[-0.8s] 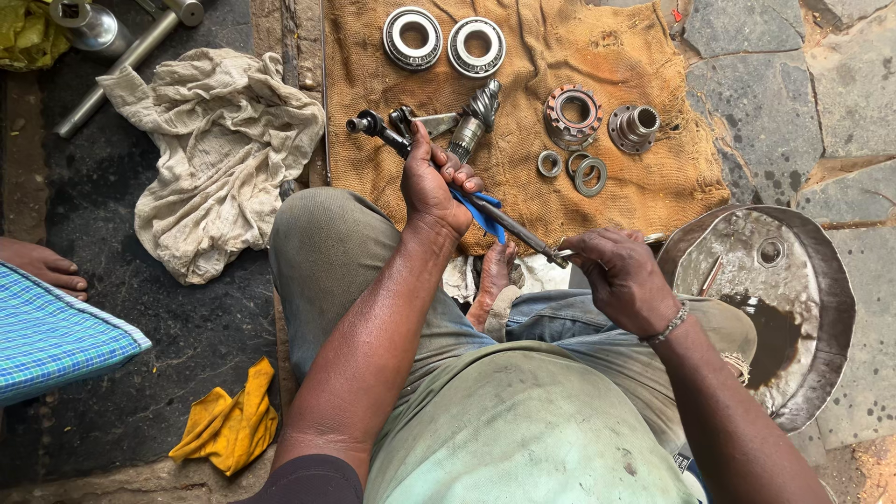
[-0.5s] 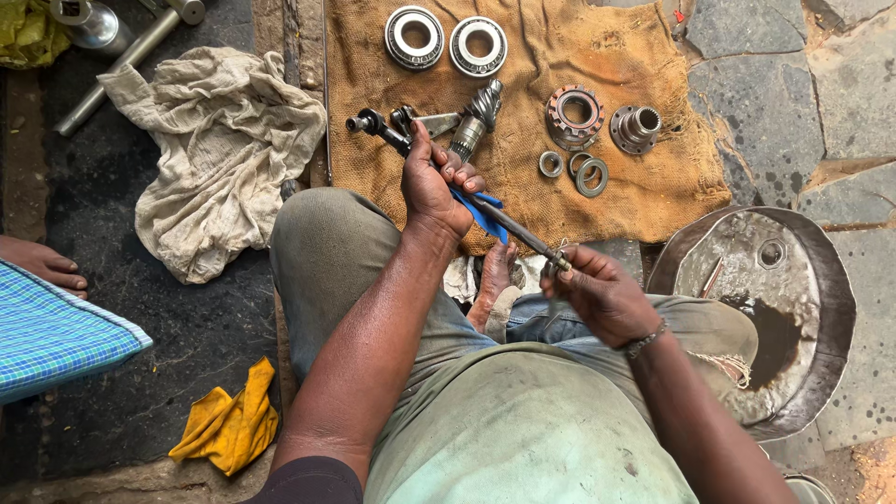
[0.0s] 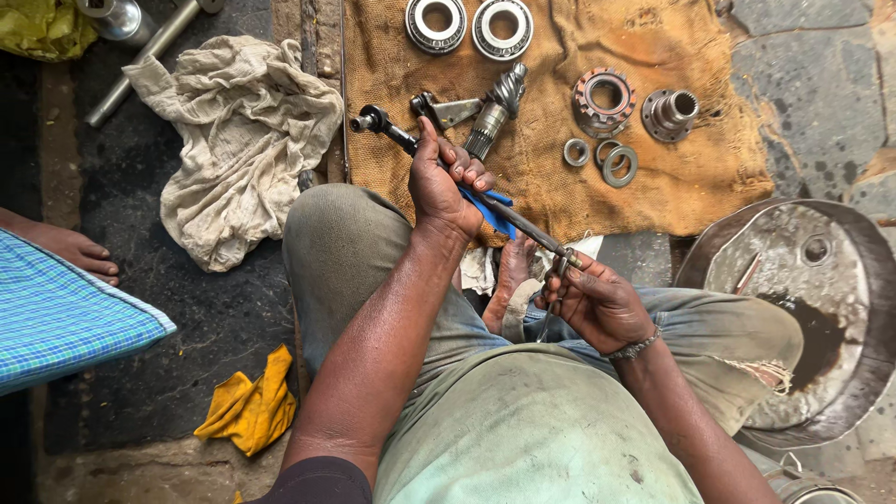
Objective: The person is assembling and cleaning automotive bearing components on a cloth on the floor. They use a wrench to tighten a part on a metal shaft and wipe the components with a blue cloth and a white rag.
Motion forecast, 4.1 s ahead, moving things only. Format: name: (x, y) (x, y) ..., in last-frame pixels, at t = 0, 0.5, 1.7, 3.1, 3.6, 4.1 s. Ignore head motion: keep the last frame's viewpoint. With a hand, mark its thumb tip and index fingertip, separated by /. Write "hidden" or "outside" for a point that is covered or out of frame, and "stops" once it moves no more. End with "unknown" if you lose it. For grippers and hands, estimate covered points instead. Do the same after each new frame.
metal shaft with blue cloth: (472, 193) (462, 197) (553, 220) (559, 271) (551, 272) (554, 262)
grey abrasive strip: (554, 280) (546, 279) (498, 254) stops
black keypad mobile phone: hidden hidden outside hidden hidden (229, 236)
left hand: (416, 120)/(443, 158) (402, 135)/(433, 168) (257, 340)/(244, 339) (126, 263)/(108, 256) (163, 306)/(156, 272) (238, 270)/(229, 218)
right hand: (576, 271)/(558, 264) (557, 250)/(549, 246) (549, 215)/(549, 216) (556, 263)/(556, 266) (547, 260)/(543, 262) (551, 252)/(549, 253)

